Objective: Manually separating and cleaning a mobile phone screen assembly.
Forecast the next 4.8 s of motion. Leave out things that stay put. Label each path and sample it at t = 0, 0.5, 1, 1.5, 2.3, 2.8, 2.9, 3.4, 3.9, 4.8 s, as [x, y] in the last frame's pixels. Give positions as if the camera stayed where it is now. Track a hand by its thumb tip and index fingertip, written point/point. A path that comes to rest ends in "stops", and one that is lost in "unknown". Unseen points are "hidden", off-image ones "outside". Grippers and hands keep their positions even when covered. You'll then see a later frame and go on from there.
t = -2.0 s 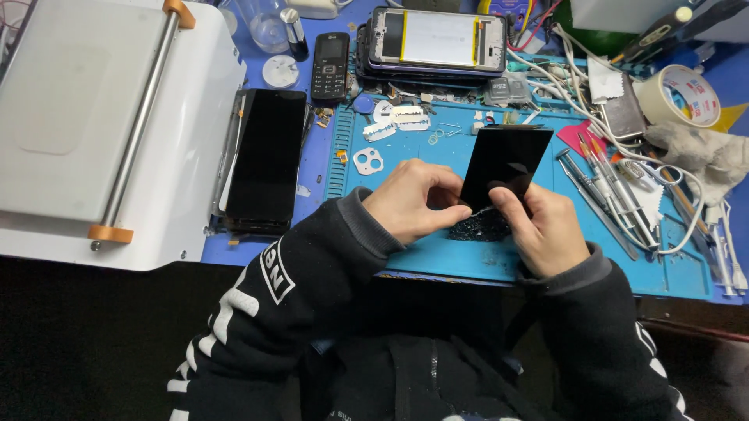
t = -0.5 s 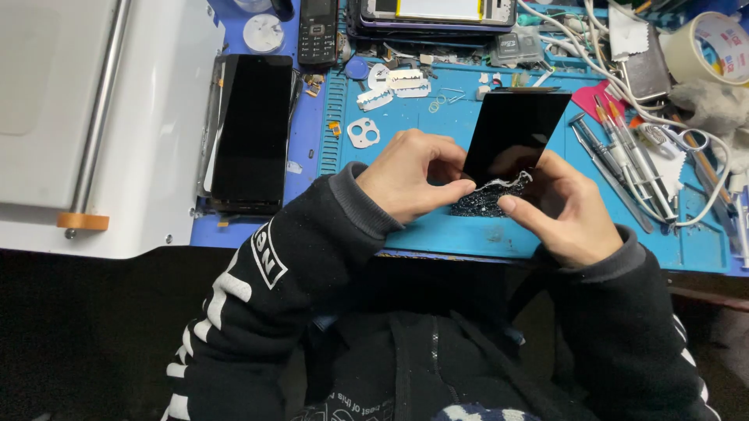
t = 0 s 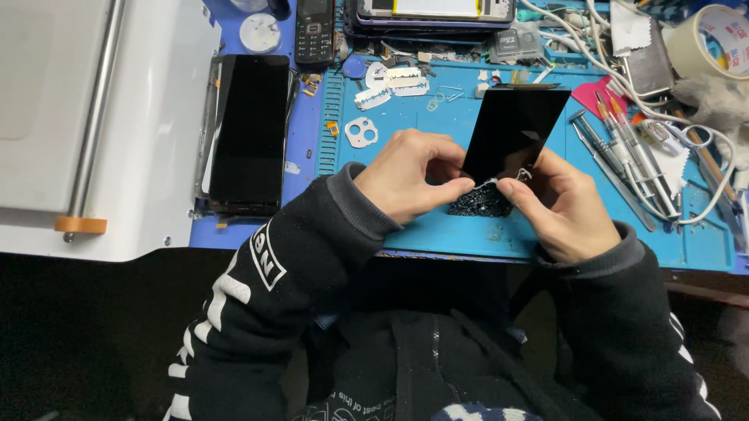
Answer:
right hand: [503, 189]/[500, 163] [495, 177]/[496, 164] [491, 195]/[492, 168] [489, 180]/[492, 159] [492, 186]/[491, 170] [525, 177]/[529, 164] [527, 168]/[533, 169] [531, 192]/[529, 172] [524, 176]/[525, 169] [518, 185]/[522, 174]

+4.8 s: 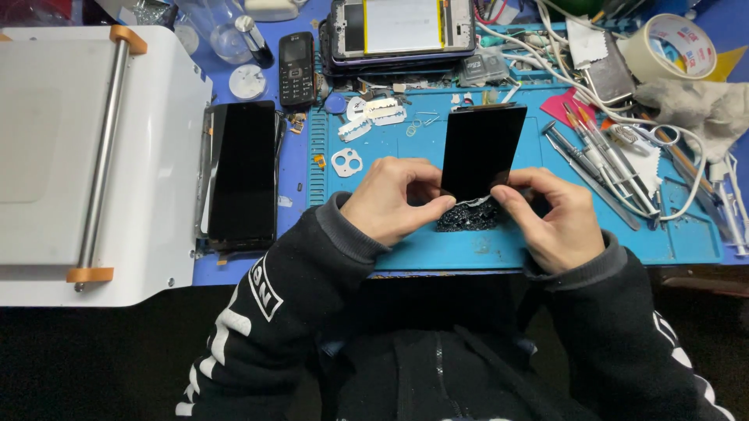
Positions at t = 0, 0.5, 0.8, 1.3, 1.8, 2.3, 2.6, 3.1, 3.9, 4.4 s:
right hand: [499, 196]/[501, 185] [496, 185]/[502, 186] [495, 200]/[495, 189] [505, 179]/[506, 177] [506, 177]/[507, 178] [500, 182]/[502, 187] [492, 195]/[490, 192] [491, 214]/[484, 184] [493, 215]/[490, 193] [498, 197]/[498, 192]

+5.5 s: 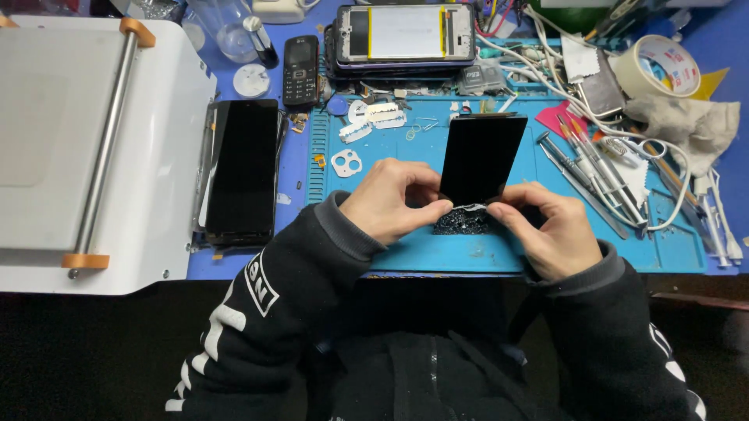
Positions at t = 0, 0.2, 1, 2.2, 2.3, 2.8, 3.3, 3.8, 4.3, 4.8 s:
black phone screen panel: [479, 165] [480, 166] [484, 169] [476, 151] [473, 153] [473, 153] [472, 159] [470, 161] stops
left hand: [447, 207]/[443, 196] [446, 210]/[439, 198] [449, 210]/[446, 198] [440, 199]/[446, 187] [439, 199]/[441, 191] [437, 206]/[443, 194] [439, 207]/[444, 193] [448, 207]/[452, 183] [460, 211]/[459, 193] [466, 223]/[462, 197]
right hand: [495, 213]/[496, 202] [497, 217]/[493, 204] [498, 215]/[499, 204] [481, 237]/[484, 195] [485, 233]/[486, 185] [486, 228]/[484, 189] [472, 209]/[480, 205] [471, 221]/[476, 207] [469, 232]/[470, 194] [473, 214]/[474, 200]

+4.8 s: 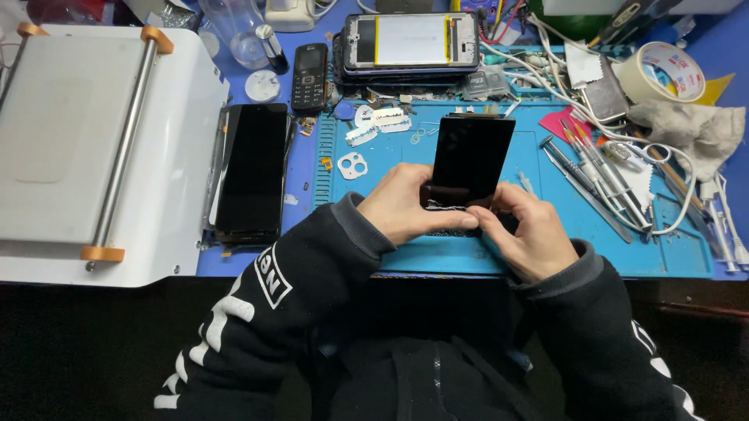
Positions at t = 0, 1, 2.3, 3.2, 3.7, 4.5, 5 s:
black phone screen panel: [468, 165] [473, 171] [472, 169] [474, 168] [493, 162] [475, 166] [470, 166]
left hand: [470, 222]/[466, 198] [471, 206]/[461, 193] [462, 223]/[457, 202] [462, 223]/[459, 202] [465, 212]/[461, 196] [458, 217]/[458, 203] [458, 219]/[460, 203]
right hand: [476, 215]/[477, 202] [472, 222]/[480, 210] [488, 208]/[490, 212] [487, 209]/[488, 189] [482, 220]/[491, 183] [486, 226]/[488, 211] [481, 218]/[488, 210]

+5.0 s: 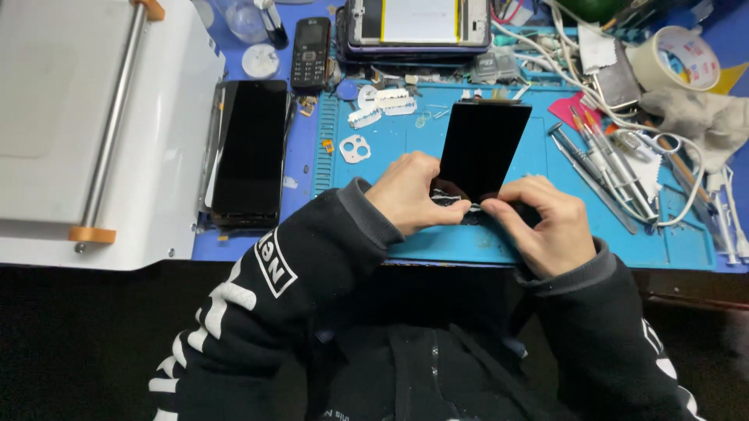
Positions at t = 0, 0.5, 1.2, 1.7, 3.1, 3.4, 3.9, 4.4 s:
left hand: [466, 209]/[467, 193] [462, 211]/[462, 194] [461, 213]/[460, 194] [478, 204]/[474, 183] [465, 217]/[450, 195] [468, 214]/[462, 195] [467, 215]/[466, 198] [461, 214]/[455, 196]
right hand: [489, 208]/[497, 200] [484, 206]/[497, 200] [478, 210]/[492, 201] [477, 220]/[486, 201] [485, 212]/[497, 205] [487, 219]/[494, 208] [492, 209]/[500, 203] [492, 235]/[490, 207]

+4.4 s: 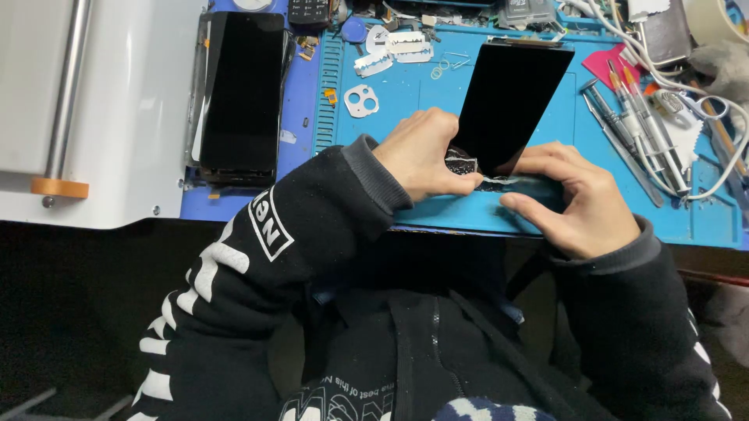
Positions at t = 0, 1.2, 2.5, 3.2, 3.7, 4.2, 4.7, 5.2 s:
left hand: [474, 180]/[469, 159] [474, 185]/[468, 166] [476, 182]/[467, 160] [476, 185]/[475, 158] [474, 183]/[472, 157] [484, 194]/[483, 150] [479, 163]/[477, 146] [466, 175]/[469, 159]
right hand: [508, 204]/[509, 173] [507, 200]/[509, 178] [504, 202]/[508, 175] [501, 200]/[510, 176] [500, 200]/[510, 162] [480, 166]/[496, 135] [471, 180]/[491, 128] [475, 160]/[495, 132]

